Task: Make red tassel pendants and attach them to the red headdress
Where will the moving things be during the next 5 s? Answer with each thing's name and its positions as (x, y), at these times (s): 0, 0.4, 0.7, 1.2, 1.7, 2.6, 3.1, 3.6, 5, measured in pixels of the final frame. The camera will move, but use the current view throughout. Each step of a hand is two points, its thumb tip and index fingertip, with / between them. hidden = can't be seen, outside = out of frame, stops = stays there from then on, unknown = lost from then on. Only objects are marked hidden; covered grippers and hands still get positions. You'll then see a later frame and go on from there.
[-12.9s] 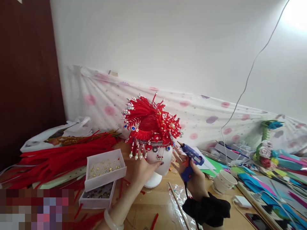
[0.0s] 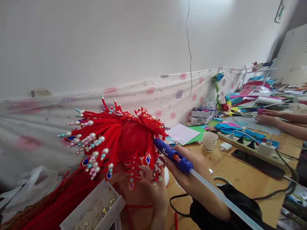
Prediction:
blue hot glue gun: (174, 155) (177, 157) (178, 158) (180, 159) (177, 155) (188, 140) (200, 143) (200, 135) hidden
white mannequin head: hidden (163, 173) (162, 171) (162, 171) (163, 173) hidden hidden (159, 163) (159, 163)
right hand: (163, 158)/(172, 163) (168, 159)/(172, 164) (168, 160)/(174, 167) (170, 159)/(174, 165) (167, 157)/(171, 163) (192, 132)/(184, 142) (208, 133)/(198, 144) (208, 118)/(200, 143) unknown

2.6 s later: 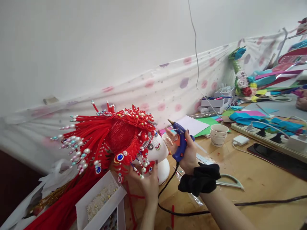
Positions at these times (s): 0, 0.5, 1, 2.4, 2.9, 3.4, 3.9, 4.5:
blue hot glue gun: (181, 137) (193, 141) (184, 134) hidden (233, 169) (232, 157) (228, 161) (206, 160)
right hand: (185, 128)/(176, 139) (202, 129)/(190, 142) (194, 114)/(184, 143) unknown

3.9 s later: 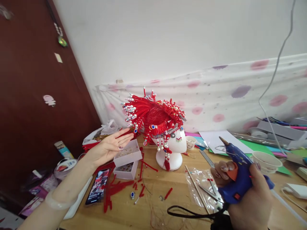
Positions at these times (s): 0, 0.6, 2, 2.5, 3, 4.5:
blue hot glue gun: (241, 171) (217, 161) (224, 171) (223, 171) (226, 175) (218, 170)
left hand: (122, 149)/(130, 129) (131, 141)/(135, 129) unknown
right hand: (245, 160)/(233, 169) (221, 152)/(213, 162) (227, 162)/(216, 169) (226, 161)/(215, 168) (229, 165)/(218, 172) (220, 160)/(212, 168)

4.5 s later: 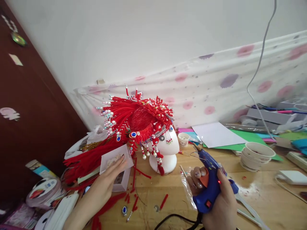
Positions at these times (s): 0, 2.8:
blue hot glue gun: (212, 178) (180, 135)
white mannequin head: (166, 149) (153, 143)
red beaded headdress: (139, 119) (140, 109)
left hand: (117, 176)/(128, 164) (150, 140)/(139, 139)
right hand: (214, 166)/(206, 175) (169, 140)/(170, 134)

